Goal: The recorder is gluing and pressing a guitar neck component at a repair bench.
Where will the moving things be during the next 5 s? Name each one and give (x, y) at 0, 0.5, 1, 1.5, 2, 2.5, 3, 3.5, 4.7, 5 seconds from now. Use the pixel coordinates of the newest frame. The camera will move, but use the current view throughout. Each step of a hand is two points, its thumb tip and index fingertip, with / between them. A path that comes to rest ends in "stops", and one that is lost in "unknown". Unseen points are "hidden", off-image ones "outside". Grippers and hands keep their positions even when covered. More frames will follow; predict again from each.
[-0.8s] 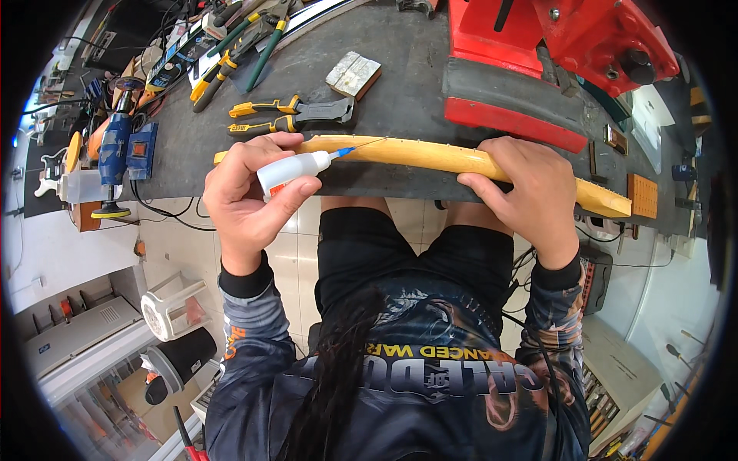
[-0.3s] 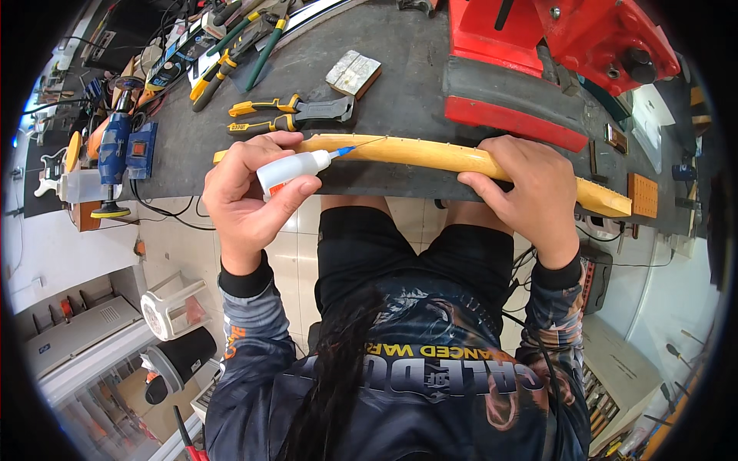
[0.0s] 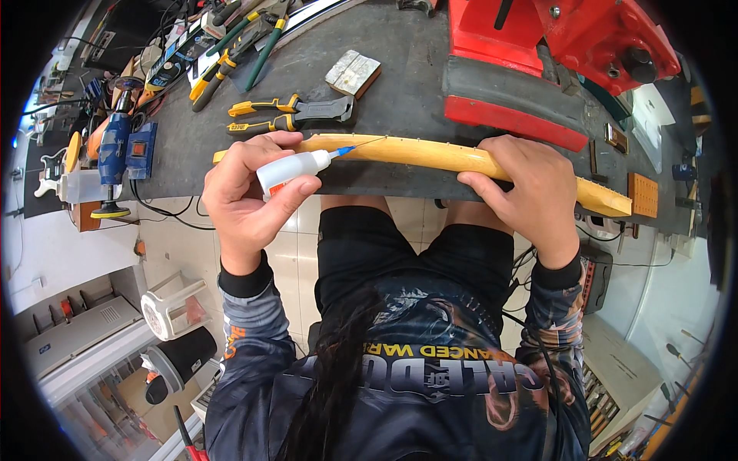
yellow wooden guitar neck: (432, 154) (433, 154) (421, 174) (416, 204) (409, 192) (418, 174) (419, 165) stops
white glue bottle with blue needle tip: (289, 168) (285, 167) (216, 155) (207, 176) (188, 191) (258, 230) (289, 223) (300, 221) stops
right hand: (466, 179)/(491, 155) (465, 178)/(491, 155) (482, 198)/(494, 168) (480, 227)/(491, 188) (477, 211)/(494, 180) (475, 184)/(474, 165) stops

